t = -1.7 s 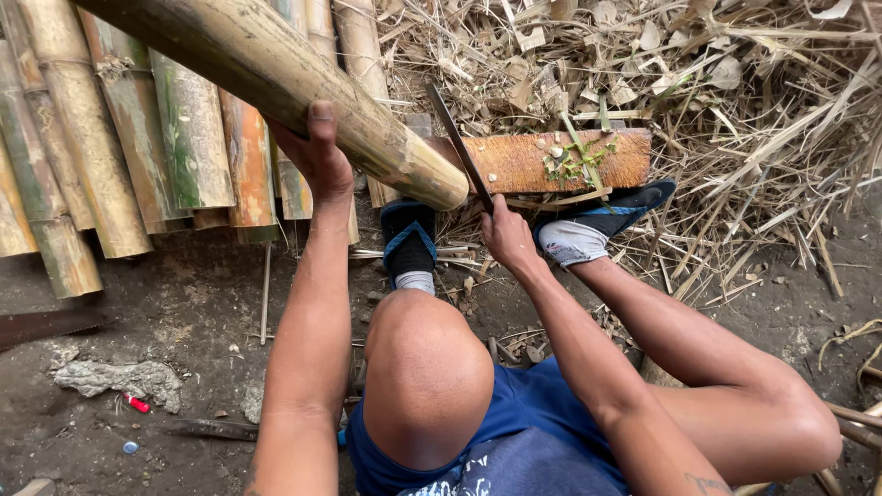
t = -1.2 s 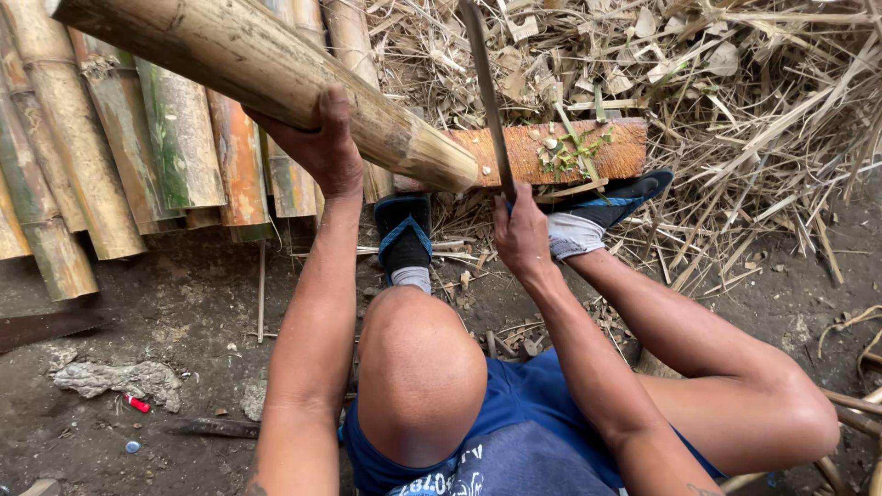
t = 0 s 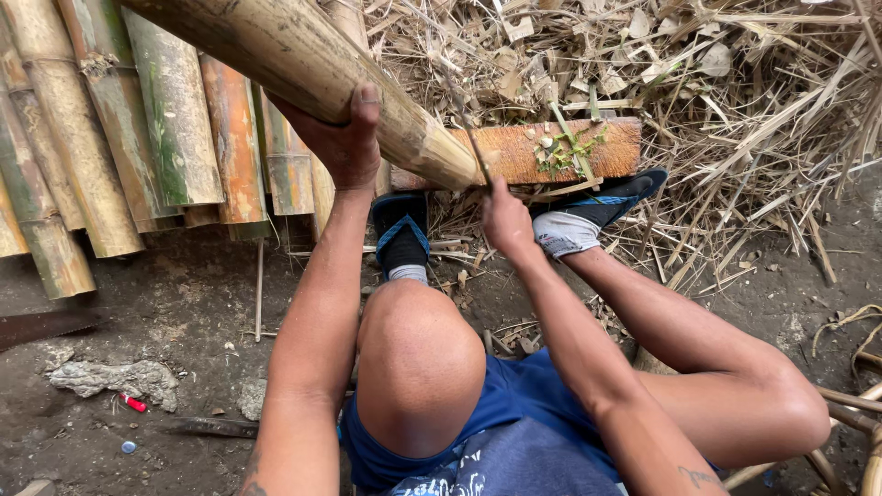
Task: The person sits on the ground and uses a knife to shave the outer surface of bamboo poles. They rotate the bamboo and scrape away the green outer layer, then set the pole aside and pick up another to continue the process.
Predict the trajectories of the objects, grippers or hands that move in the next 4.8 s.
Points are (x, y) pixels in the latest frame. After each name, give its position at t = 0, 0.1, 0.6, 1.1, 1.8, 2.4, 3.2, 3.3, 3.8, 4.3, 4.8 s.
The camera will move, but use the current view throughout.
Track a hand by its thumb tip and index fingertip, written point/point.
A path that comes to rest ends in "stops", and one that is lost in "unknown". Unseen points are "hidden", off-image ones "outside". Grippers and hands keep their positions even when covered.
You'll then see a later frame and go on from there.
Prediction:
thick green and tan bamboo tube: (324, 72) (318, 79) (330, 69) (320, 75) (296, 93) (337, 190) (392, 87) (362, 90) (321, 90) (318, 65) (308, 65)
long knife with blue handle: (470, 134) (493, 130) (468, 102) (484, 104) (471, 108) (491, 156) (486, 148) (485, 166) (489, 168) (470, 125) (468, 135)
left hand: (366, 101)/(265, 73) (362, 107)/(263, 74) (370, 103)/(270, 67) (355, 114)/(285, 67) (334, 132)/(290, 84) (296, 195)/(305, 200) (400, 158)/(348, 85) (405, 122)/(340, 40) (367, 121)/(275, 64) (338, 77)/(250, 41) (322, 80)/(256, 38)
right hand: (489, 189)/(498, 184) (496, 186)/(507, 178) (484, 179)/(493, 175) (497, 187)/(507, 180) (489, 198)/(498, 192) (485, 214)/(500, 211) (483, 214)/(495, 207) (485, 219)/(497, 213) (493, 221)/(504, 214) (491, 191)/(497, 184) (488, 194)/(495, 188)

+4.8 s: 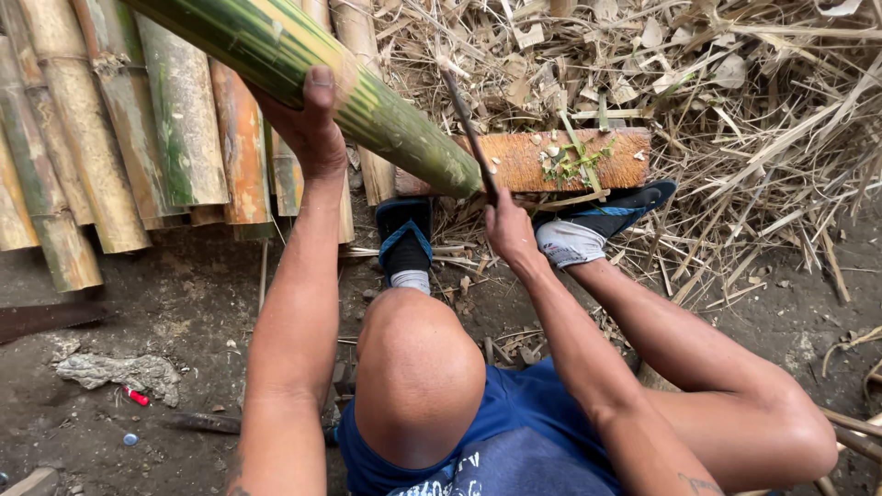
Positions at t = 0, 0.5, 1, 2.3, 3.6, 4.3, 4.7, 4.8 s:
thick green and tan bamboo tube: (310, 72) (340, 71) (346, 69) (322, 72) (309, 70) stops
long knife with blue handle: (473, 142) (478, 153) (503, 112) (486, 102) (480, 115) (479, 104) (488, 93) (480, 98)
left hand: (323, 88)/(259, 44) (369, 81)/(281, 47) (379, 76)/(289, 55) (360, 87)/(279, 59) (339, 87)/(253, 62) (331, 79)/(250, 56) (325, 87)/(248, 56) (326, 88)/(250, 59)
right hand: (491, 202)/(498, 197) (492, 220)/(501, 210) (494, 199)/(503, 191) (499, 202)/(509, 195) (493, 204)/(502, 195) (486, 191)/(494, 184) stops

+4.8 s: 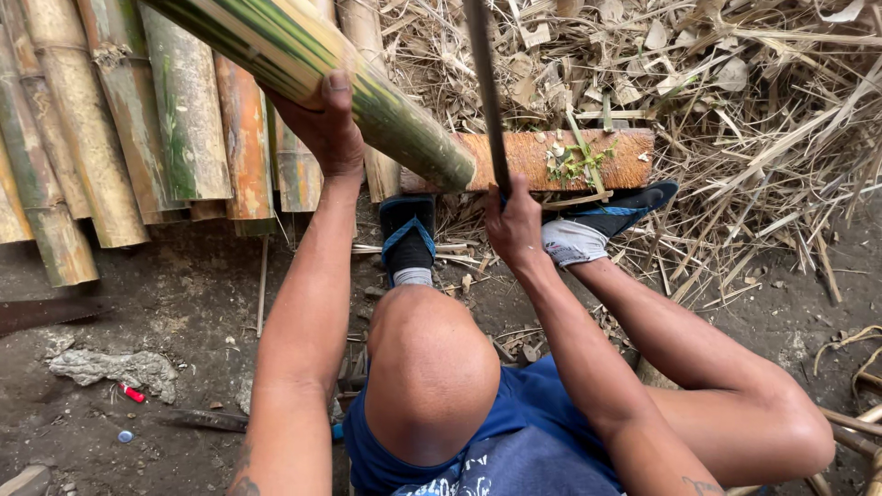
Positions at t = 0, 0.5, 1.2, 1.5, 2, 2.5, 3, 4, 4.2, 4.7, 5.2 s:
thick green and tan bamboo tube: (317, 66) (315, 61) (321, 70) (312, 67) (313, 66) (320, 67) (316, 72) (316, 64) (313, 68) (305, 73) (303, 84)
long knife with blue handle: (488, 96) (469, 116) (480, 107) (486, 97) (485, 98) (485, 100) (482, 151) (478, 137) (487, 96) (485, 107) (477, 147)
left hand: (338, 82)/(259, 51) (330, 81)/(256, 46) (349, 83)/(257, 61) (341, 84)/(248, 64) (336, 87)/(251, 60) (343, 86)/(254, 58) (326, 91)/(238, 65) (332, 82)/(244, 50) (328, 88)/(248, 52) (319, 98)/(247, 59) (337, 99)/(251, 84)
right hand: (492, 189)/(500, 183) (491, 191)/(493, 187) (494, 197)/(501, 190) (498, 196)/(504, 193) (497, 199)/(507, 191) (493, 190)/(502, 185) (493, 213)/(503, 206) (490, 196)/(496, 193) (497, 194)/(504, 192) (492, 202)/(501, 197) (488, 213)/(497, 206)

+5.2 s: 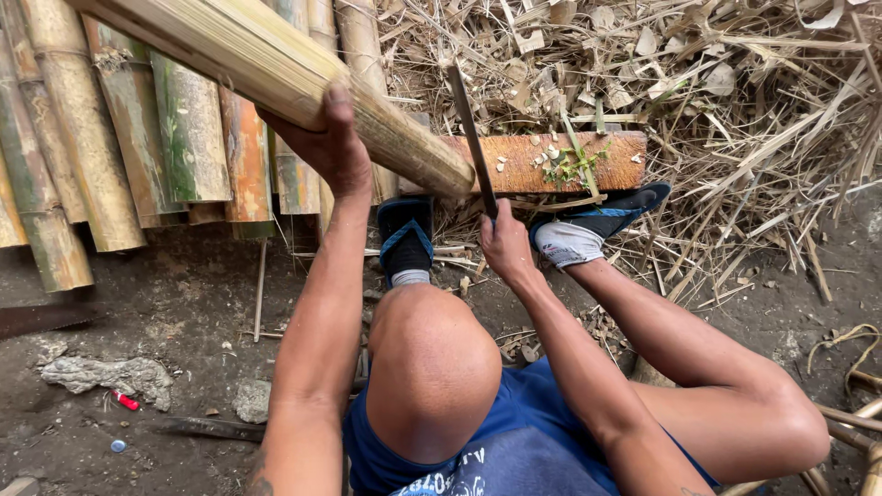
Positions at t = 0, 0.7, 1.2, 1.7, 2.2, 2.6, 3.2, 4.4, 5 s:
thick green and tan bamboo tube: (303, 83) (323, 77) (318, 73) (330, 74) (323, 76) (321, 76) (317, 79) (311, 78) (304, 75)
long knife with blue handle: (474, 147) (493, 104) (505, 101) (484, 102) (500, 100) (484, 103) (478, 137) (488, 102) (466, 147)
left hand: (337, 97)/(251, 83) (355, 92)/(260, 83) (348, 92)/(256, 74) (362, 94)/(269, 72) (348, 97)/(264, 70) (346, 101)/(264, 74) (345, 95)/(257, 77) (338, 94)/(252, 72) (331, 104)/(253, 75)
right hand: (485, 212)/(494, 205) (495, 201)/(502, 196) (501, 195)/(509, 188) (491, 196)/(498, 192) (499, 196)/(509, 193) (494, 201)/(504, 197) (489, 210)/(494, 205) (490, 198)/(499, 190) (481, 208)/(491, 202)

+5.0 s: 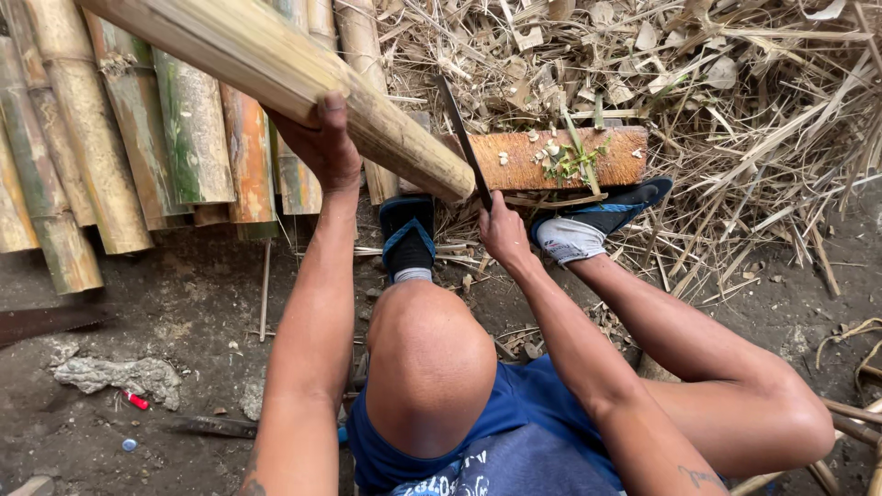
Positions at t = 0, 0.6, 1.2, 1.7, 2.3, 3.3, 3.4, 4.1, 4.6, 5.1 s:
long knife with blue handle: (466, 147) (502, 107) (472, 142) (464, 132) (479, 147) (480, 112) (473, 137) (479, 105) (476, 152) (468, 130)
left hand: (330, 108)/(254, 81) (329, 91)/(245, 77) (343, 94)/(256, 78) (337, 96)/(253, 74) (328, 103)/(245, 83) (332, 91)/(243, 80) (334, 91)/(245, 78) (327, 100)/(244, 80) (325, 101)/(243, 84) (343, 98)/(247, 84)
right hand: (482, 208)/(492, 202) (498, 201)/(508, 190) (490, 202)/(496, 196) (491, 197)/(500, 195) (489, 211)/(498, 206) (486, 196)/(494, 192) (485, 200)/(494, 195) (493, 196)/(501, 193) (486, 215)/(497, 208) (487, 200)/(496, 195)

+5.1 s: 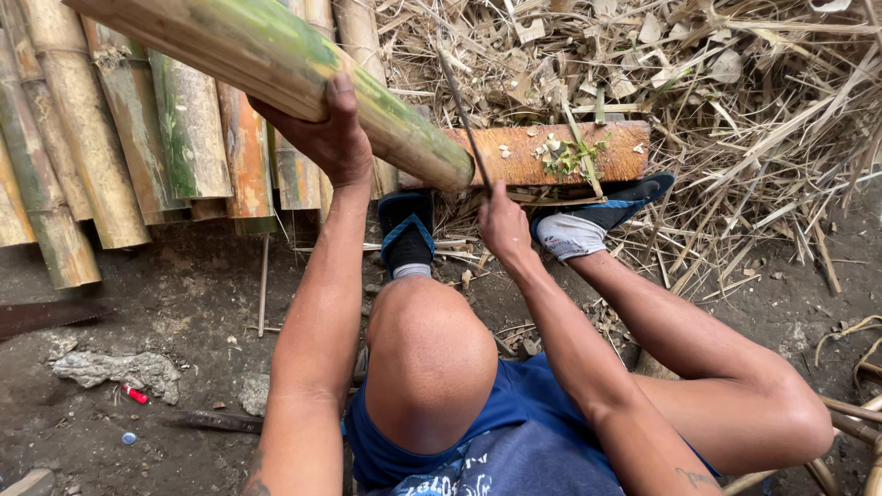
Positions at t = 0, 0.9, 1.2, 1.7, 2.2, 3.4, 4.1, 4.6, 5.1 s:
thick green and tan bamboo tube: (300, 74) (304, 78) (301, 76) (284, 80) (307, 70) (315, 71) (304, 78) stops
long knife with blue handle: (467, 127) (489, 97) (477, 118) (476, 151) (468, 120) (456, 106) (477, 128) (477, 134) (474, 119)
left hand: (340, 94)/(243, 79) (336, 96)/(249, 76) (334, 98)/(245, 76) (310, 101)/(224, 77) (333, 89)/(247, 63) (339, 97)/(253, 60) (329, 99)/(244, 69) (332, 94)/(237, 67) (323, 101)/(243, 73)

